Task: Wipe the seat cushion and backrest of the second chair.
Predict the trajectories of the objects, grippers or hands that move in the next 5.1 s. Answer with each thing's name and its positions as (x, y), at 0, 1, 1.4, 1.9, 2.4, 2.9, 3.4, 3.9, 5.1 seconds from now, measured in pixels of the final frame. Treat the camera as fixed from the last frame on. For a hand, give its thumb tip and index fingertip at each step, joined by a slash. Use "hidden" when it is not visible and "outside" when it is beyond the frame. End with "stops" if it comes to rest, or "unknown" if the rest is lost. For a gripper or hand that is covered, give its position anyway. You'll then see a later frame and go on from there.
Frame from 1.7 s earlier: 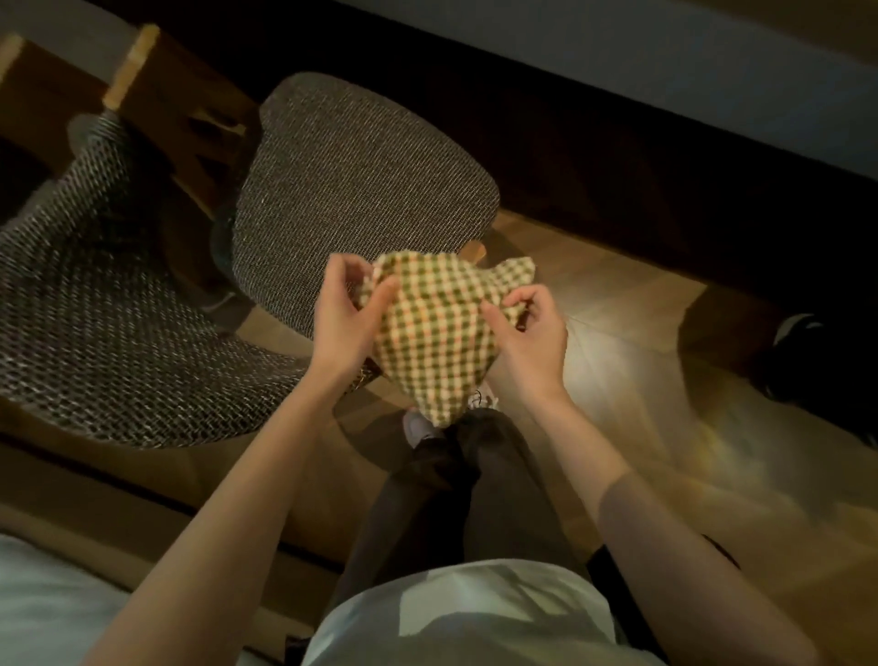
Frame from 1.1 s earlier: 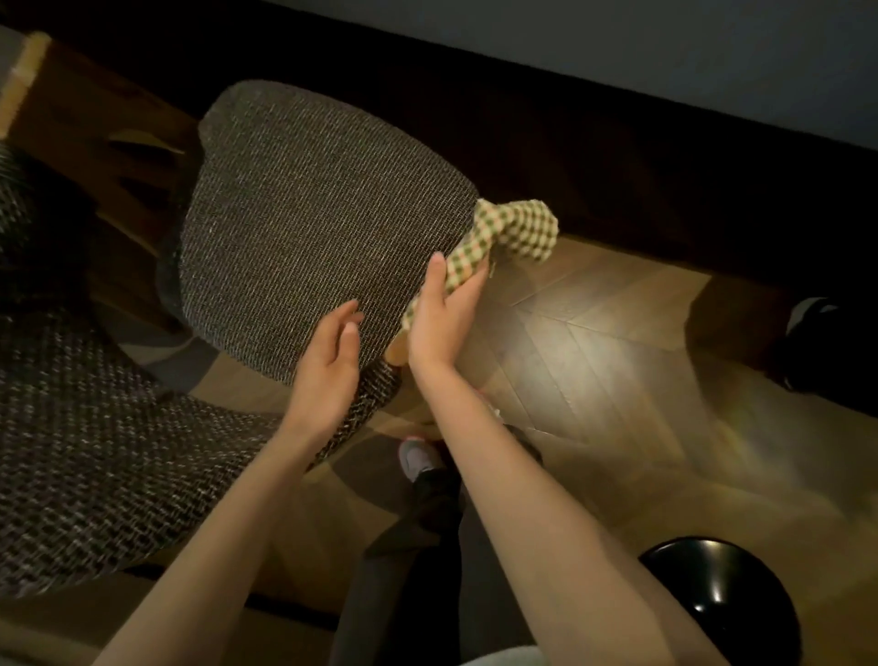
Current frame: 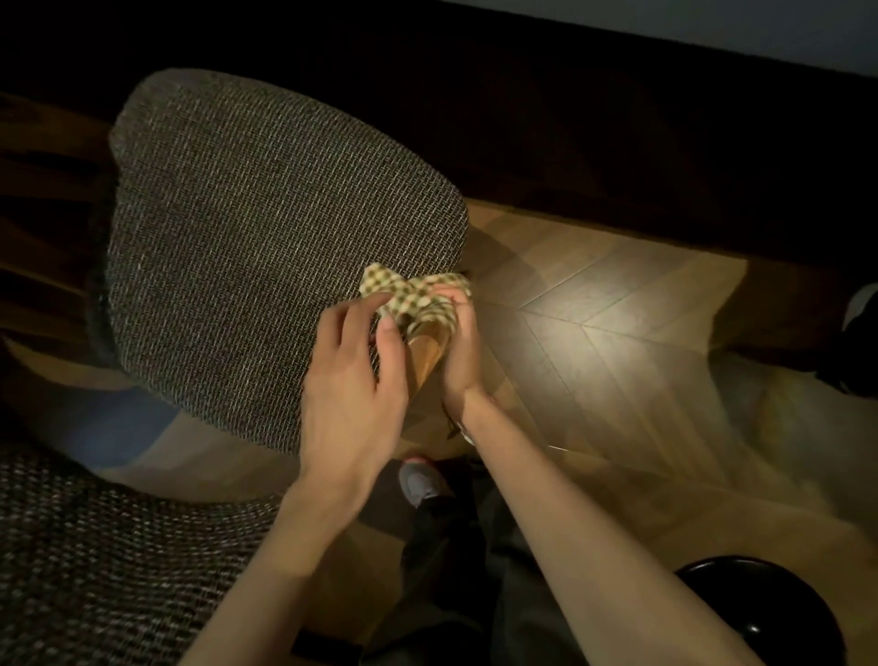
yellow-green checkered cloth: (414, 297) (321, 470) (278, 493) (201, 538) outside outside outside outside outside
gray woven chair with wooden frame: (233, 309) (189, 342) (195, 340) (203, 320) (176, 337) (209, 300) (250, 211) (244, 229) (347, 283)
left hand: (387, 318)/(388, 295) outside/(98, 639) outside outside outside outside outside outside outside
right hand: (425, 305)/(419, 305) (240, 586)/(242, 529) (251, 568)/(270, 560) (198, 564)/(243, 578) outside outside (104, 638)/outside outside outside

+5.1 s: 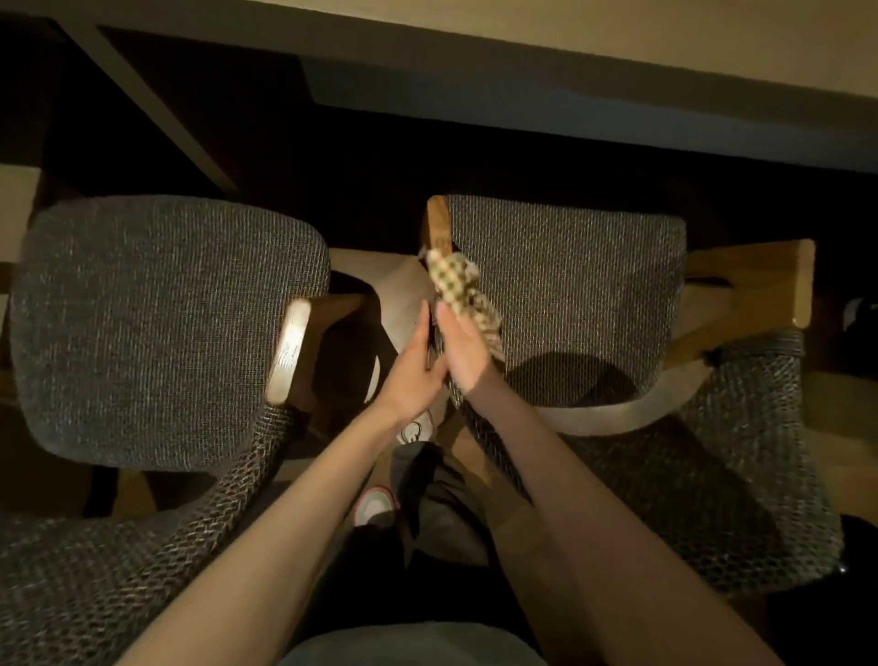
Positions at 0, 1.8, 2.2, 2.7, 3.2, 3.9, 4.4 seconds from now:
yellow-green checkered cloth: (464, 291) (436, 232) (435, 223) (432, 210) (435, 249) (398, 418) (413, 349)
left hand: (452, 357)/(429, 302) (424, 231)/(429, 215) (437, 219)/(431, 192) (423, 278)/(407, 234) (369, 337)/(354, 294) (389, 417)/(383, 381) (378, 353)/(373, 328)
right hand: (441, 307)/(437, 293) (445, 207)/(444, 203) (430, 194)/(430, 214) (421, 227)/(445, 190) (435, 328)/(425, 270) (375, 473)/(381, 403) (443, 396)/(467, 348)

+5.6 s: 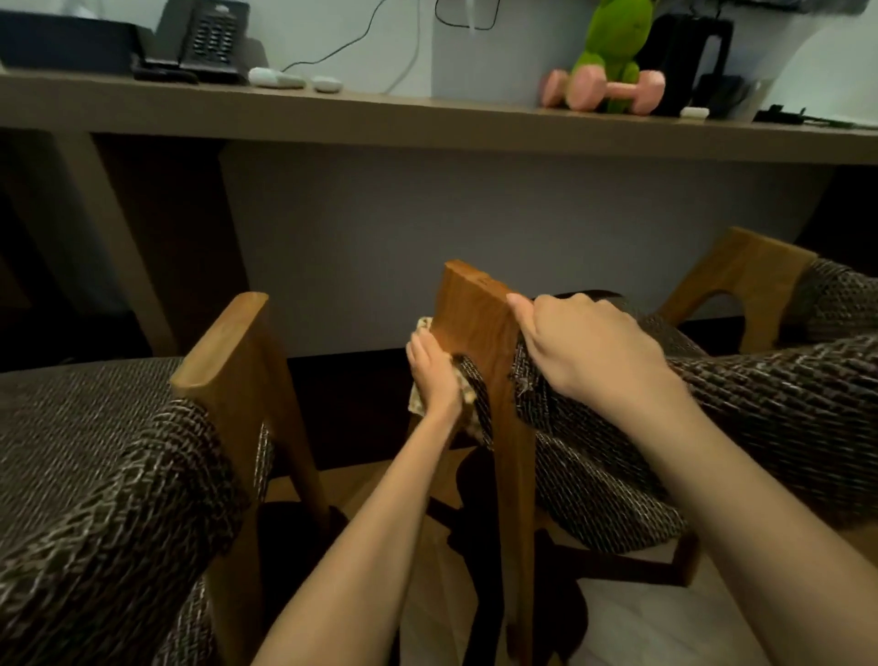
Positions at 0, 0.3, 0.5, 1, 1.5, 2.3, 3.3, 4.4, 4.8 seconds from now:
yellow-green checkered cloth: (436, 373) (436, 316) (433, 318) (431, 306) (478, 350) (503, 414) (493, 540) (412, 512) (498, 484)
left hand: (421, 333)/(431, 328) (474, 295)/(457, 256) (461, 283)/(450, 249) (461, 286)/(452, 251) (514, 382)/(496, 331) (518, 457)/(505, 391) (467, 535)/(471, 478) (427, 468)/(432, 468) (433, 445)/(489, 435)
right hand: (511, 291)/(539, 320) (532, 281)/(526, 283) (530, 283)/(541, 310) (550, 283)/(550, 304) (553, 281)/(553, 315) (565, 302)/(590, 338) (536, 522)/(515, 511) (524, 477)/(528, 453) (562, 480)/(556, 464)

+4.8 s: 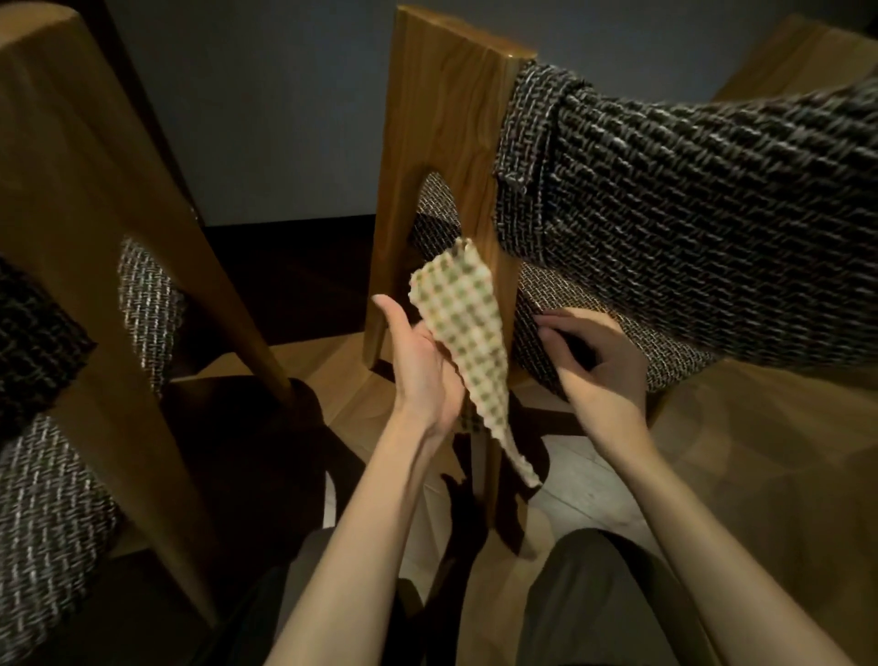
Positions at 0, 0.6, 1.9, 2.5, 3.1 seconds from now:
yellow-green checkered cloth: (469, 336) (494, 349) (487, 411) (482, 475) (485, 464)
left hand: (390, 291)/(460, 281) (527, 288)/(485, 260) (518, 393)/(462, 350) (508, 476)/(477, 437) (510, 457)/(481, 419)
right hand: (545, 329)/(539, 312) (564, 324)/(547, 307) (555, 367)/(543, 345) (544, 408)/(532, 378) (515, 356)/(525, 342)

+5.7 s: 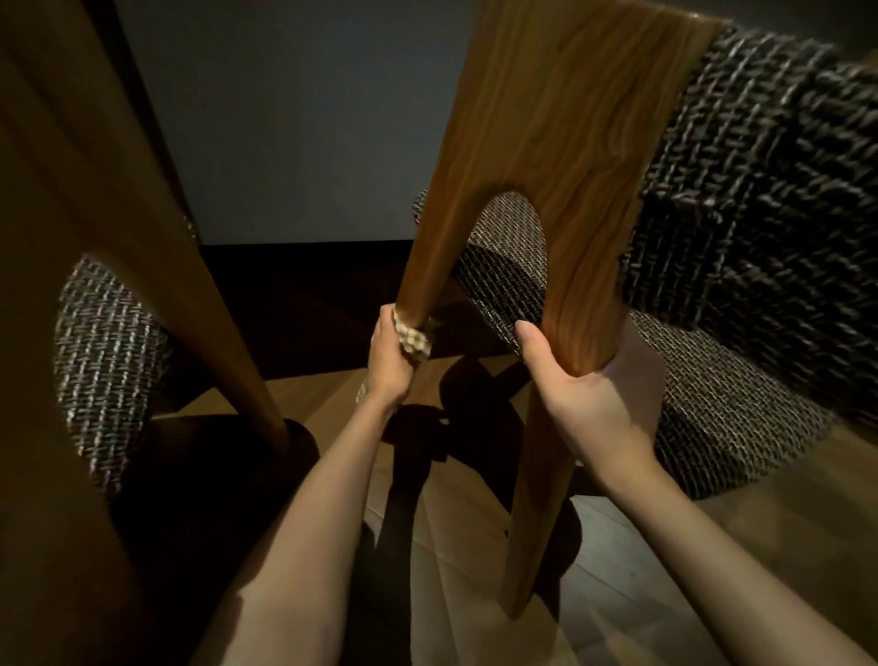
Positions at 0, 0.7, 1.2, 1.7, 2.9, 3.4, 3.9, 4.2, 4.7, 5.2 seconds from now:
yellow-green checkered cloth: (409, 343) (405, 358) (439, 370) (579, 504) (734, 645) (721, 440) (720, 461) (704, 456) (669, 445) (742, 443)
left hand: (419, 331)/(412, 314) (419, 352)/(403, 325) (441, 341)/(440, 287) (588, 515)/(590, 474) (775, 562)/(772, 550) (634, 469)/(550, 374) (588, 471)/(550, 375) (549, 462)/(502, 365) (514, 484)/(503, 388) (671, 474)/(673, 408)
right hand: (515, 306)/(545, 312) (521, 326)/(527, 353) (528, 326)/(553, 331) (625, 558)/(638, 501) outside/(747, 560) (702, 470)/(684, 426) (703, 495)/(672, 445) (701, 503)/(691, 438) (674, 476)/(654, 422) (738, 459)/(740, 408)

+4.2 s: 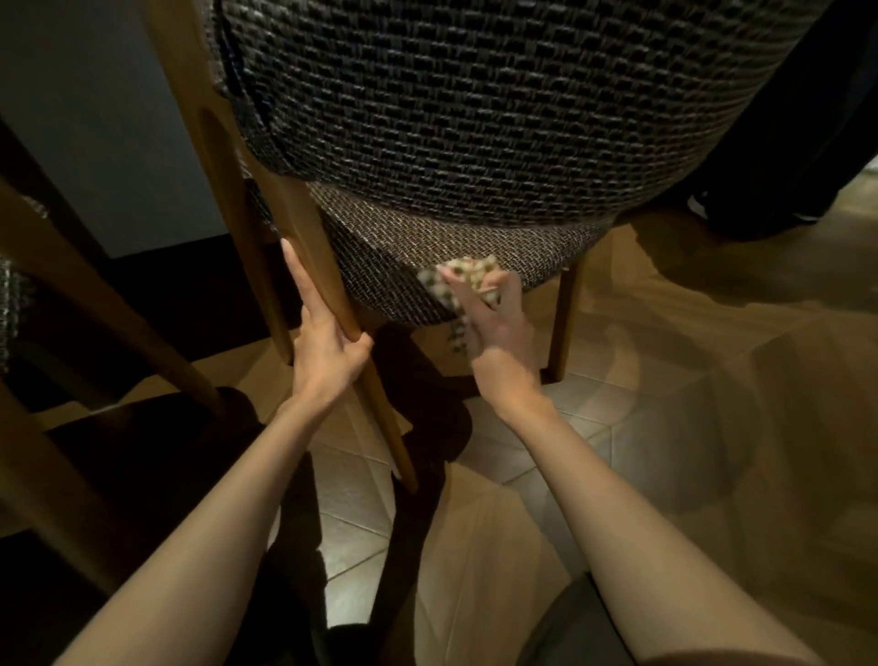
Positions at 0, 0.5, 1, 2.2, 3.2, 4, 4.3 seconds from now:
yellow-green checkered cloth: (464, 286) (436, 283) (504, 276) (602, 227) (595, 231) (631, 246) hidden
left hand: (368, 323)/(280, 243) (330, 335)/(264, 248) (447, 305)/(439, 258) (401, 277)/(381, 243) (371, 174)/(215, 92) (355, 154)/(245, 99) unknown
right hand: (471, 320)/(451, 275) (443, 304)/(424, 270) (503, 288)/(497, 251) (657, 199)/(683, 171) (633, 190)/(662, 167) (678, 212)/(669, 169) unknown

